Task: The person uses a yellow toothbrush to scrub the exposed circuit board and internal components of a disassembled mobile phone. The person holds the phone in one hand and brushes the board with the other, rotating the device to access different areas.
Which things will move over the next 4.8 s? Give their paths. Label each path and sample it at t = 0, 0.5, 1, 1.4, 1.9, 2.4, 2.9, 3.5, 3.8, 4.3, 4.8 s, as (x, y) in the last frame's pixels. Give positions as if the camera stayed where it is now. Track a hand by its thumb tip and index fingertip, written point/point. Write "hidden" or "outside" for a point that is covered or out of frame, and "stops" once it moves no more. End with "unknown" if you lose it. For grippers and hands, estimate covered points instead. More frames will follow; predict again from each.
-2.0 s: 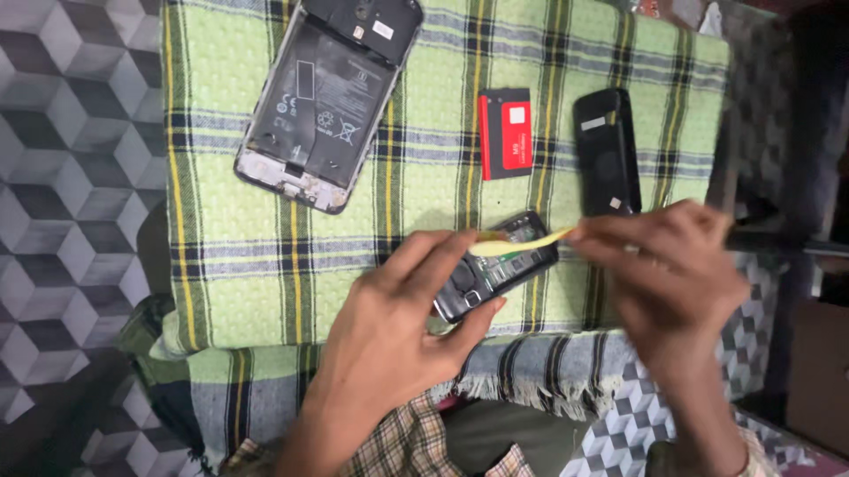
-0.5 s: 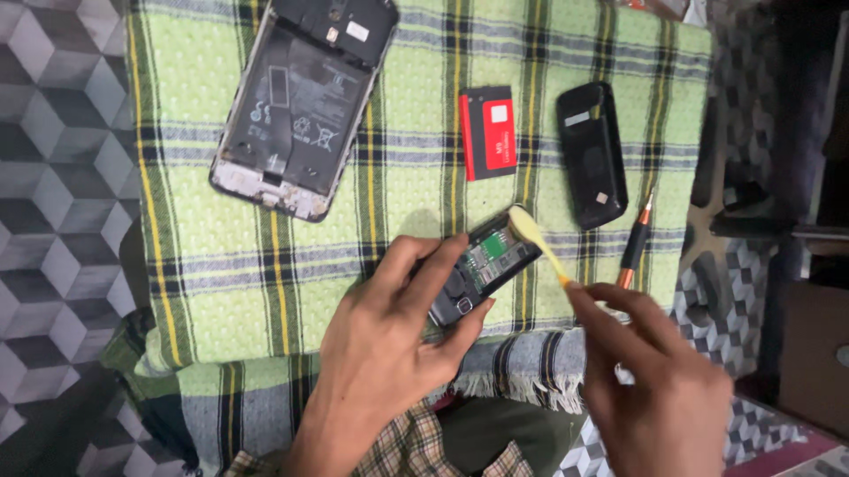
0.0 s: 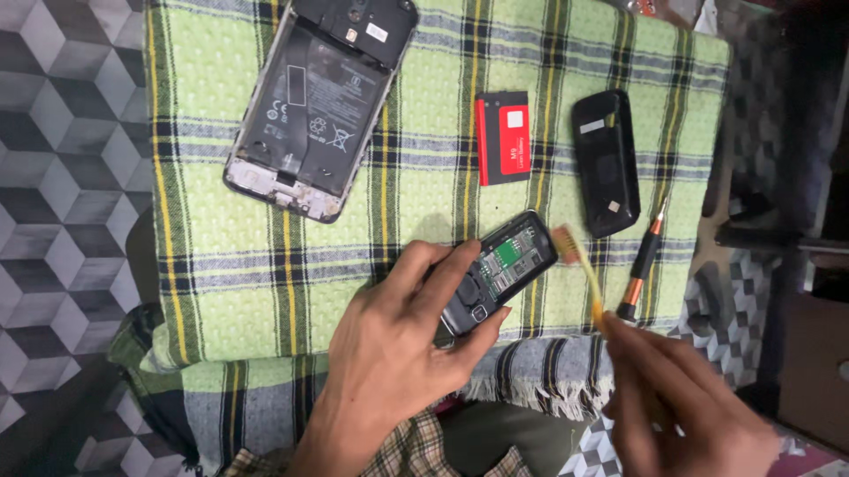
yellow toothbrush: (601, 318) (509, 347) (549, 288) (675, 331) (685, 354) (679, 352) (617, 335) (503, 334) (551, 296) (592, 308) (564, 298)
small black keypad phone: (494, 274) (501, 271) (494, 276) (485, 271) (470, 259) (488, 270) (451, 268) (488, 271) (508, 285) (509, 306) (513, 297)
left hand: (495, 314)/(467, 247) (507, 315)/(472, 250) (504, 314)/(466, 258) (449, 317)/(485, 276) (468, 351)/(488, 301) (450, 334)/(478, 263) (423, 356)/(464, 315) (453, 326)/(435, 237) (411, 356)/(459, 218) (421, 357)/(445, 225) (423, 341)/(462, 219)
right hand: (625, 354)/(616, 318) (519, 387)/(511, 336) (559, 336)/(553, 290) (655, 388)/(653, 338) (682, 388)/(697, 359) (683, 381)/(695, 357) (612, 374)/(619, 346) (534, 361)/(517, 340) (590, 336)/(570, 305) (617, 325)/(582, 309) (604, 311)/(572, 299)

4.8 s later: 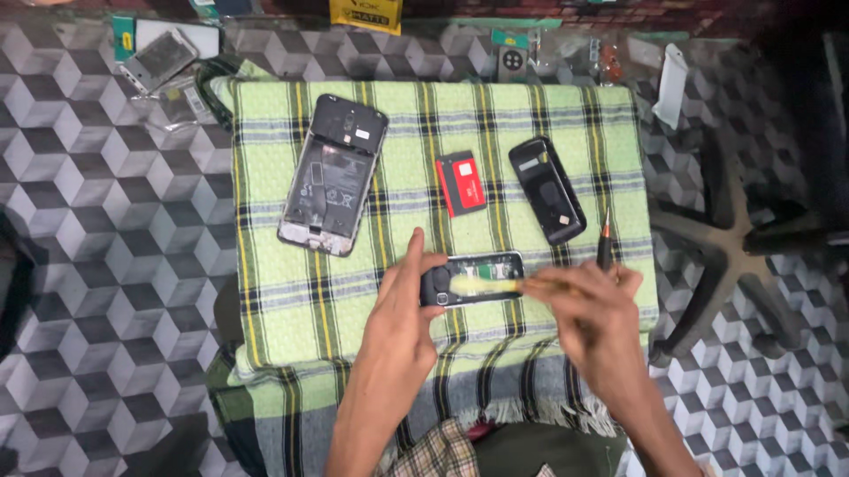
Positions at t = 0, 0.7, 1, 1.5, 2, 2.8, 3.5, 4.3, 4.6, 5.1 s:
yellow toothbrush: (524, 285) (494, 326) (497, 339) (486, 335) (500, 318) (461, 315) (470, 342) (516, 324) (561, 274) (534, 279)
small black keypad phone: (471, 280) (468, 271) (473, 268) (472, 266) (466, 267) (479, 263) (483, 262) stops
left hand: (415, 327)/(419, 226) (426, 311)/(429, 236) (435, 305)/(434, 238) (436, 304)/(415, 218) (442, 306)/(415, 225) (448, 313)/(405, 222) (447, 277)/(463, 259) (460, 284)/(465, 269) (457, 290)/(460, 260) (459, 286)/(463, 256)
right hand: (562, 292)/(527, 282) (515, 350)/(496, 313) (509, 360)/(490, 325) (509, 374)/(491, 341) (528, 362)/(503, 323) (489, 367)/(470, 323) (485, 377)/(468, 339) (550, 371)/(521, 334) (580, 278)/(546, 264) (562, 274)/(528, 276)

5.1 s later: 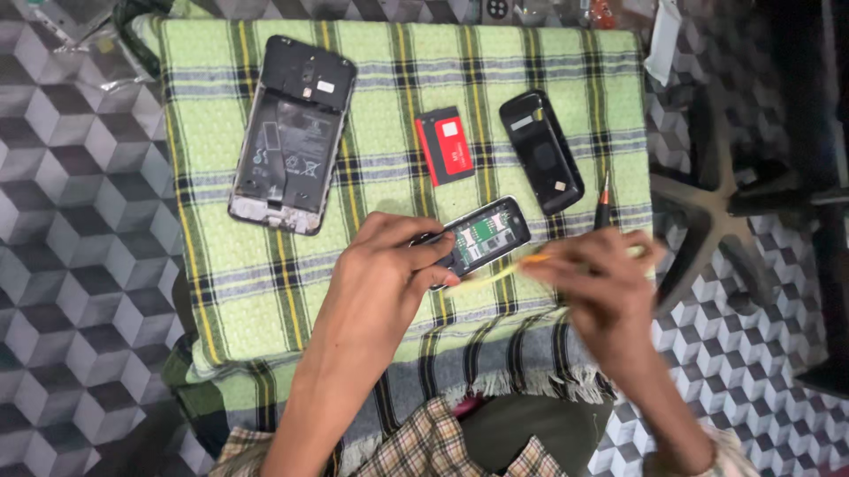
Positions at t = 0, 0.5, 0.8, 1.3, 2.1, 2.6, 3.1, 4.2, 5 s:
yellow toothbrush: (531, 261) (588, 233) (592, 287) (533, 299) (523, 303) (558, 265) (523, 242) (528, 270) (481, 325)
small black keypad phone: (474, 240) (477, 228) (483, 269) (484, 249) (488, 249) (488, 251) (486, 243) (461, 239) (466, 241)
left hand: (447, 275)/(451, 239) (457, 278)/(451, 233) (440, 296)/(463, 231) (444, 283)/(412, 216) (441, 284)/(415, 222) (433, 287)/(444, 241) (440, 280)/(443, 235) (449, 276)/(441, 224) (453, 284)/(444, 214)
right hand: (562, 254)/(524, 258) (623, 260)/(591, 242) (624, 316)/(608, 273) (558, 347)/(535, 291) (558, 349)/(532, 296) (610, 271)/(559, 264) (566, 257)/(523, 241) (552, 323)/(539, 279) (510, 365)/(494, 324)

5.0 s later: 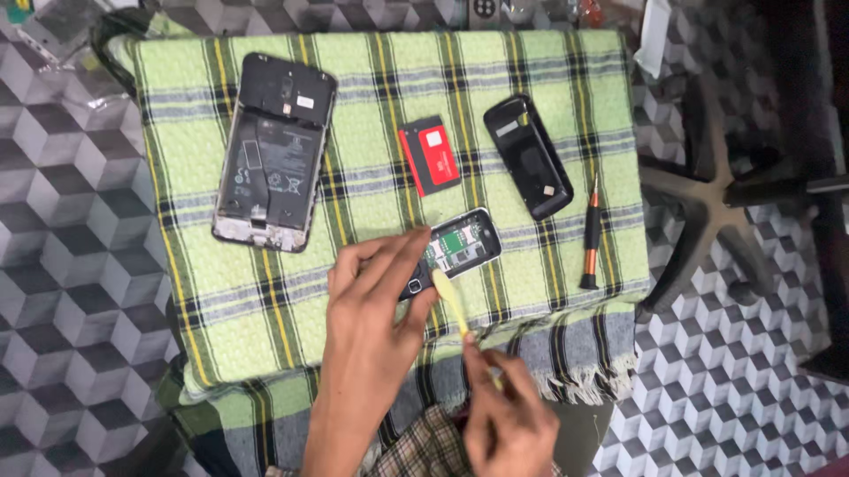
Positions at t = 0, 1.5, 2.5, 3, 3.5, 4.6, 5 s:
yellow toothbrush: (467, 335) (591, 168) (531, 268) (528, 253) (580, 203) (523, 255) (533, 262)
small black keypad phone: (447, 253) (437, 263) (438, 270) stops
left hand: (435, 297)/(424, 227) (437, 299)/(417, 231) (392, 313)/(428, 263) (407, 305)/(436, 270) (405, 308)/(433, 275) stops
right hand: (497, 374)/(479, 334) (617, 155)/(595, 138) (585, 300)/(552, 266) (575, 275)/(539, 249) (625, 222)/(597, 203) (577, 282)/(541, 250) (592, 294)/(546, 260)

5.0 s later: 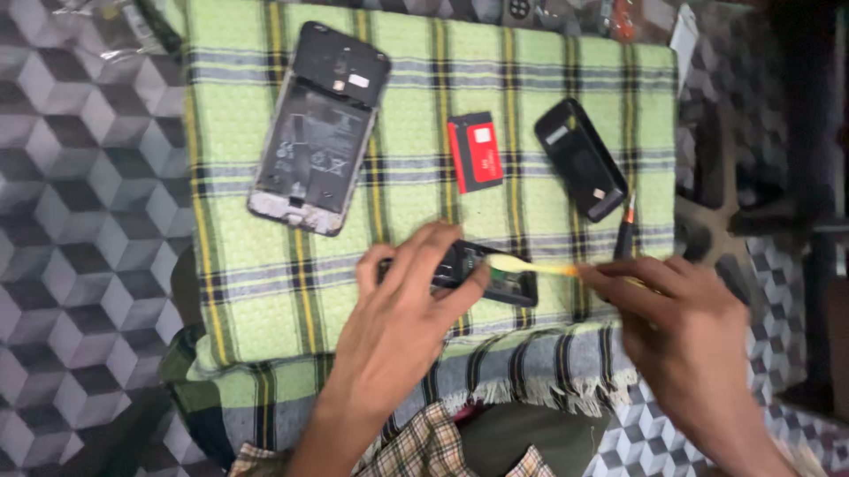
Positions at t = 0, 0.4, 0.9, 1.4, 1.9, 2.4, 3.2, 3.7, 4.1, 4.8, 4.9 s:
yellow toothbrush: (572, 270) (561, 262) (544, 337) (511, 357) (528, 313) (581, 290) (486, 322) (501, 328) (495, 345) (545, 296) (588, 285)
small black keypad phone: (475, 272) (484, 269) (483, 268) (478, 272) (490, 274) (490, 274) (490, 262) (486, 260) (484, 261) (494, 263) (489, 266)
left hand: (433, 307)/(477, 275) (460, 297)/(455, 264) (470, 303)/(460, 233) (465, 305)/(460, 238) (472, 306)/(464, 237) (473, 308)/(464, 237) (481, 313)/(458, 233) (477, 310)/(458, 236) (480, 309)/(456, 235) (488, 308)/(467, 235) (481, 313)/(458, 240)
right hand: (630, 310)/(588, 270) (599, 281)/(564, 258) (562, 390)/(554, 343) (510, 400)/(507, 366) (569, 355)/(547, 318) (609, 318)/(570, 290) (527, 404)/(500, 348) (515, 396)/(496, 322) (517, 394)/(495, 340) (609, 343)/(558, 292) (626, 309)/(587, 281)

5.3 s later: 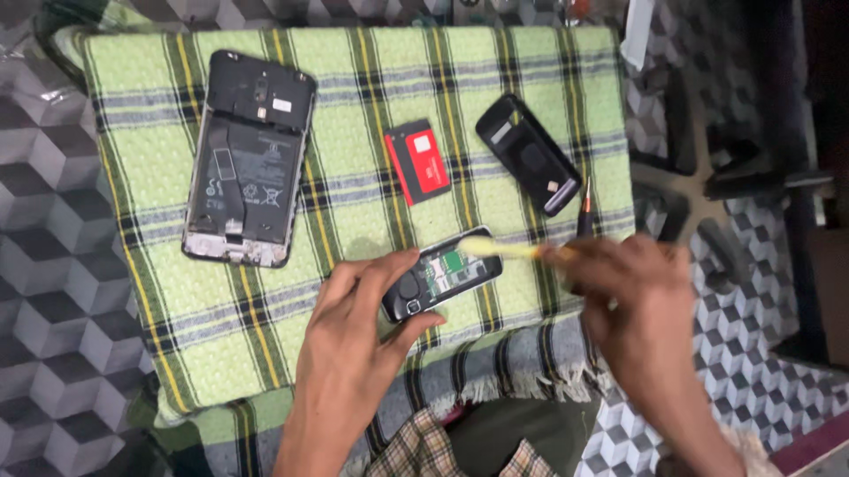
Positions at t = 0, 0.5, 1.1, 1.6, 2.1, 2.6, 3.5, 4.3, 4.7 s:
yellow toothbrush: (540, 252) (503, 308) (503, 285) (503, 310) (524, 283) (521, 316) (463, 303) (533, 267) (586, 283)
small black keypad phone: (442, 274) (439, 275) (442, 275) (442, 278) (443, 276) (442, 290) (443, 286) (433, 299) (448, 297)
left hand: (440, 321)/(405, 253) (438, 324)/(403, 256) (440, 323)/(407, 255) (444, 323)/(407, 253) (442, 322)/(406, 255) (441, 335)/(413, 289) (443, 329)/(406, 259) (417, 339)/(395, 256) (410, 333)/(400, 271)
right hand: (577, 288)/(534, 254) (574, 362)/(520, 309) (559, 341)/(527, 298) (549, 350)/(509, 307) (571, 321)/(537, 285) (547, 367)/(522, 318) (460, 322)/(456, 297) (505, 275)/(492, 268) (503, 336)/(510, 247)

